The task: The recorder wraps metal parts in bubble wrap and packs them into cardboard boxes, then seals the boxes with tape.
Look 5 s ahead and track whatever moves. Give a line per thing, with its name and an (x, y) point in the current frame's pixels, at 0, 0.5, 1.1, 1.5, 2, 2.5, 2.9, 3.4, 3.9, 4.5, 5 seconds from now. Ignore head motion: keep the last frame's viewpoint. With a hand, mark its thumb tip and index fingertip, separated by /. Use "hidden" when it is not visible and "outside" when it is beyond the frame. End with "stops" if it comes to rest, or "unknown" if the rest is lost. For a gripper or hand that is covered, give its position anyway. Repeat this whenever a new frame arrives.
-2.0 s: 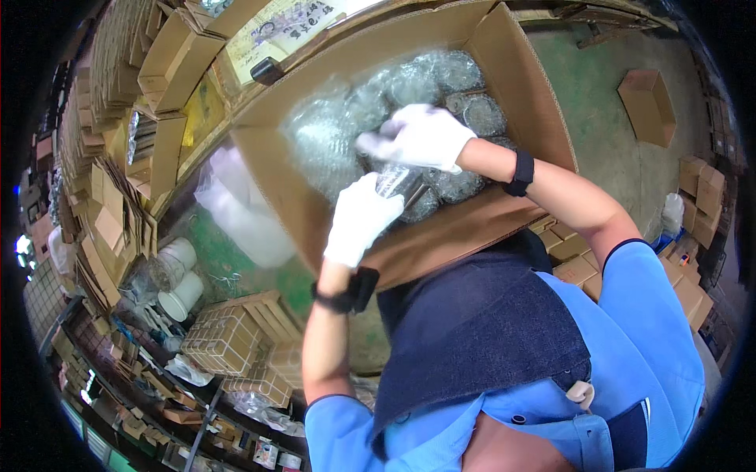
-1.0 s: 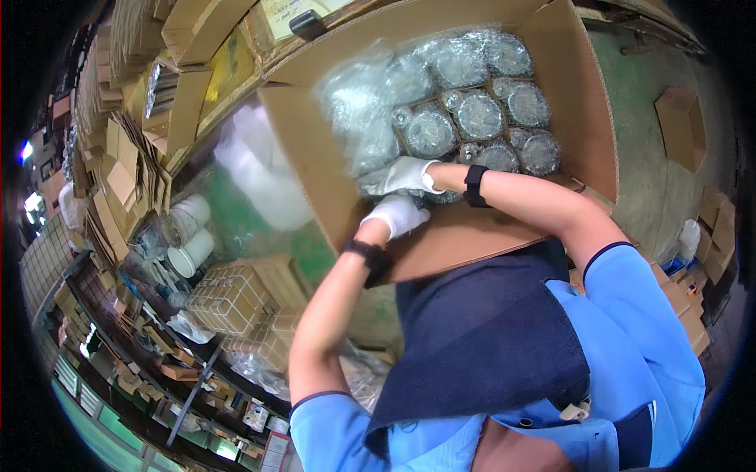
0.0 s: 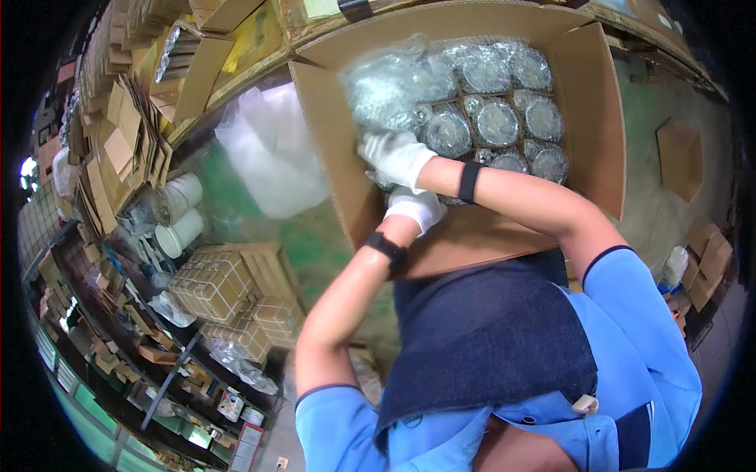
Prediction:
shiny metal tube: (455, 181) (455, 181) (455, 181) (455, 181) (453, 177) (451, 174) (439, 179) (441, 151) (454, 180) (438, 177) hidden
bubble wrap pouch: (384, 127) (367, 152) (372, 147) (444, 133) (434, 174) (411, 178) (463, 195) (458, 190) (458, 184) (438, 177) hidden
left hand: (434, 197)/(426, 190) (416, 191)/(408, 183) (419, 199)/(404, 197) (420, 138)/(395, 106) (387, 133)/(392, 126) (369, 155)/(370, 145) (430, 154)/(443, 150) (430, 178)/(445, 169) (449, 192)/(439, 173) (493, 224)/(484, 206) (470, 214)/(467, 210)
right hand: (363, 170)/(364, 156) (380, 158)/(373, 141) (379, 94)/(392, 96) (443, 96)/(437, 92) (422, 146)/(427, 139) (458, 181)/(467, 171) (438, 185)/(437, 155) (445, 136)/(430, 141) (435, 158)/(450, 161) (446, 182)/(453, 186) (433, 180)/(436, 174)

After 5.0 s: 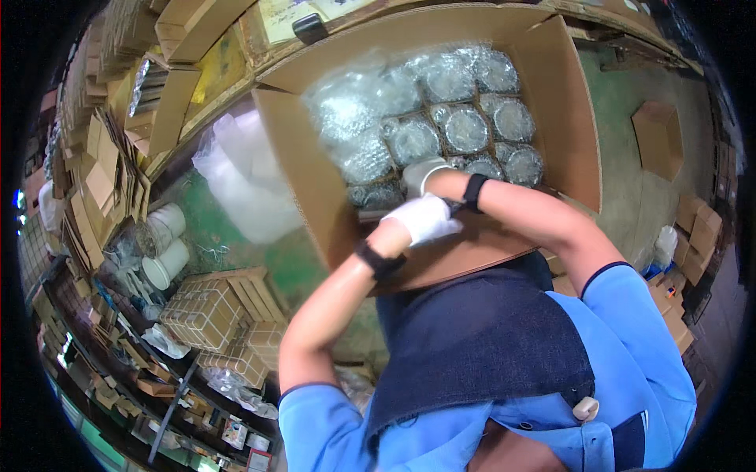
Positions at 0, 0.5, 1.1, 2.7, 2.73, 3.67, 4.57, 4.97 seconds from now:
shiny metal tube: (374, 215) (374, 215) (391, 187) (426, 156) (430, 151) hidden hidden hidden
bunch of bubble wrap pouches: (345, 114) (345, 114) (347, 122) (348, 103) (348, 103) (449, 216) (411, 225) (407, 225)
left hand: (448, 223)/(444, 220) (348, 145)/(342, 148) (334, 143)/(323, 126) (436, 169)/(424, 154) (441, 160)/(429, 147) (452, 216)/(445, 220) (411, 185)/(423, 183) (415, 200)/(411, 196)
right hand: (408, 193)/(411, 186) (400, 194)/(403, 190) (399, 202)/(412, 196) (396, 131)/(400, 158) (397, 127)/(398, 156) (432, 78)/(422, 86) (345, 158)/(347, 155) (345, 156)/(341, 151)

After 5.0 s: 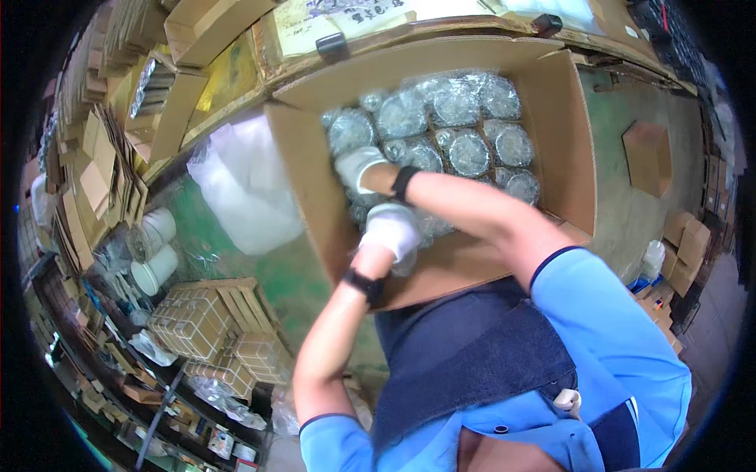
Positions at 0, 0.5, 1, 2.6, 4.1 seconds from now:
bunch of bubble wrap pouches: (408, 245) (267, 178) (422, 121) hidden hidden
left hand: (415, 221)/(411, 217) (254, 169)/(247, 143) (406, 146)/(397, 110) (322, 19)/(322, 0) outside
right hand: (347, 175)/(344, 170) (446, 84)/(443, 72) (432, 119)/(393, 129) (579, 182)/(571, 179) (566, 164)/(559, 162)

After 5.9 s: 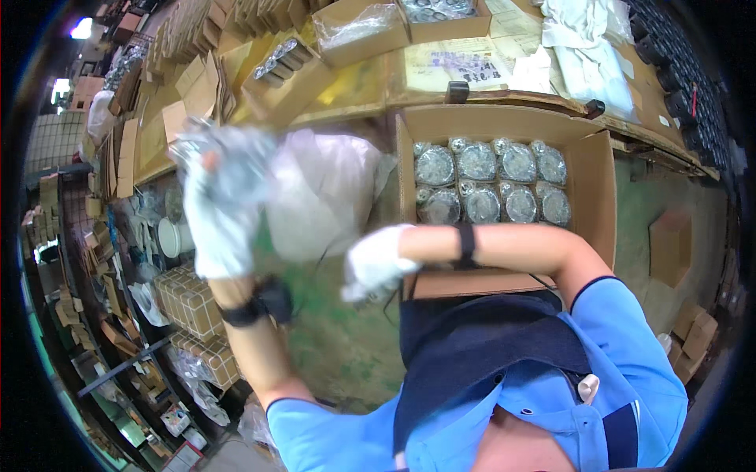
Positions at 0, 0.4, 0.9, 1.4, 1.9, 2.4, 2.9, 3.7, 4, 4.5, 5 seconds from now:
bunch of small clear bags of rings: (230, 165) (483, 275) (505, 228) (501, 234) (499, 227) (497, 229) (486, 220) (472, 238) (484, 247) (472, 257) (468, 253)
ring in a small clear bag: hidden hidden hidden (502, 199) (522, 159) stops
ring in a small clear bag: hidden hidden hidden hidden (508, 187) (506, 188) (491, 181) (481, 157) stops
ring in a small clear bag: hidden hidden hidden hidden hidden hidden hidden (452, 170) (437, 161) stops
ring in a small clear bag: hidden hidden hidden hidden hidden hidden hidden hidden (465, 213) (454, 215) (449, 206)
left hand: (204, 156)/(220, 138) (486, 268)/(490, 254) (506, 210)/(507, 197) (508, 215)/(512, 213) (503, 209)/(507, 198) (496, 202)/(501, 196) (484, 195)/(485, 185) (467, 212)/(471, 204) (468, 210)/(481, 213) (465, 227)/(468, 223) (459, 224)/(460, 220)
right hand: (355, 287)/(371, 288) (486, 222)/(480, 224) (535, 163)/(528, 163) (500, 199)/(504, 197) (507, 184)/(507, 183) (492, 192)/(503, 195) (490, 177)/(497, 180) (456, 173)/(464, 177) (460, 230)/(462, 215) (467, 203)/(470, 213) (509, 218)/(507, 205)

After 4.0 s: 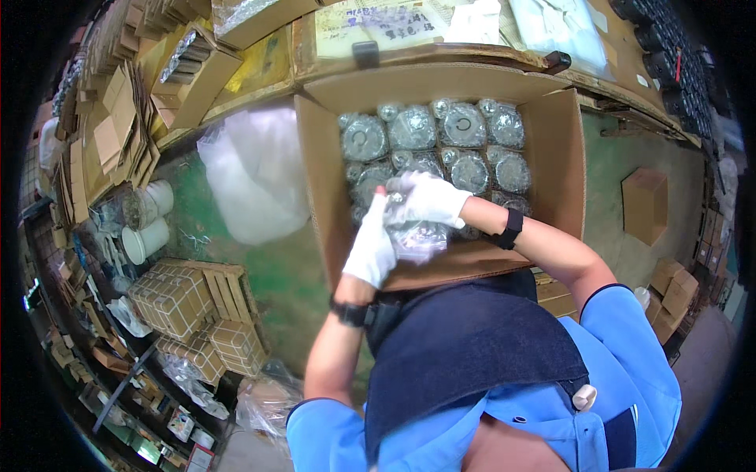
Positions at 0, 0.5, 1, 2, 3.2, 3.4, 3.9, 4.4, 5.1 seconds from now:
bunch of small clear bags of rings: (417, 234) (405, 245) (399, 242) (415, 261) (439, 267) (447, 264) (428, 262) (430, 275) (429, 260)
ring in a small clear bag: (396, 195) (382, 199) (375, 190) stops
left hand: (392, 196)/(411, 195) (392, 215)/(396, 208) (383, 213)/(385, 207) (414, 232)/(417, 233) (442, 248)/(445, 238) (445, 251)/(450, 238) (438, 234)/(440, 231) (439, 233)/(441, 244) (425, 231)/(428, 227)
right hand: (387, 217)/(392, 197) (392, 186)/(401, 194) (455, 189)/(452, 174) (409, 188)/(432, 187) (509, 172)/(516, 171) (472, 189)/(484, 189) (481, 212)/(486, 204) (446, 235)/(446, 224) (434, 237)/(433, 224)

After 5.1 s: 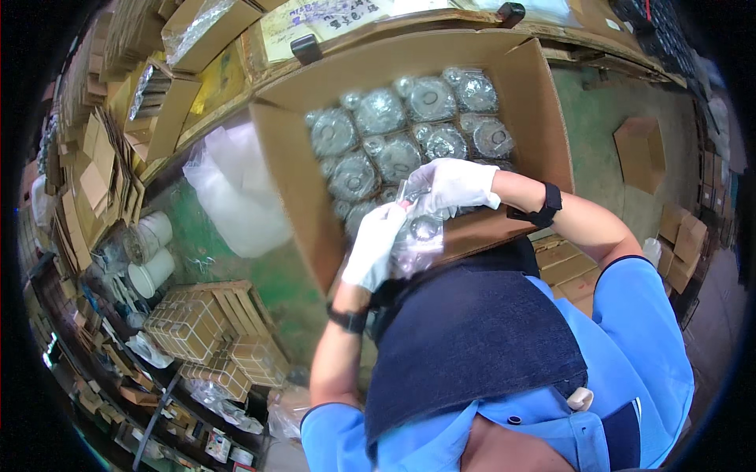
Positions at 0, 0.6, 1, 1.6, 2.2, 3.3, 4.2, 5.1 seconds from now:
bunch of small clear bags of rings: (417, 240) (384, 238) (390, 241) (374, 241) (325, 241) (198, 27) stops
ring in a small clear bag: (413, 195) (429, 197) hidden hidden hidden (458, 194) stops
ring in a small clear bag: hidden hidden (387, 196) (378, 200) (373, 210) (366, 224) stops
left hand: (408, 210)/(412, 206) (381, 220)/(381, 199) (387, 224)/(383, 192) (371, 205)/(371, 207) (301, 212)/(308, 207) (207, 26)/(228, 22) (378, 290)/(373, 281) (554, 213)/(544, 207)
right hand: (418, 215)/(417, 202) (410, 200)/(419, 192) (388, 198)/(388, 186) (383, 207)/(364, 192) (369, 214)/(362, 205) (470, 109)/(463, 105) (521, 175)/(515, 161) (643, 177)/(633, 170)

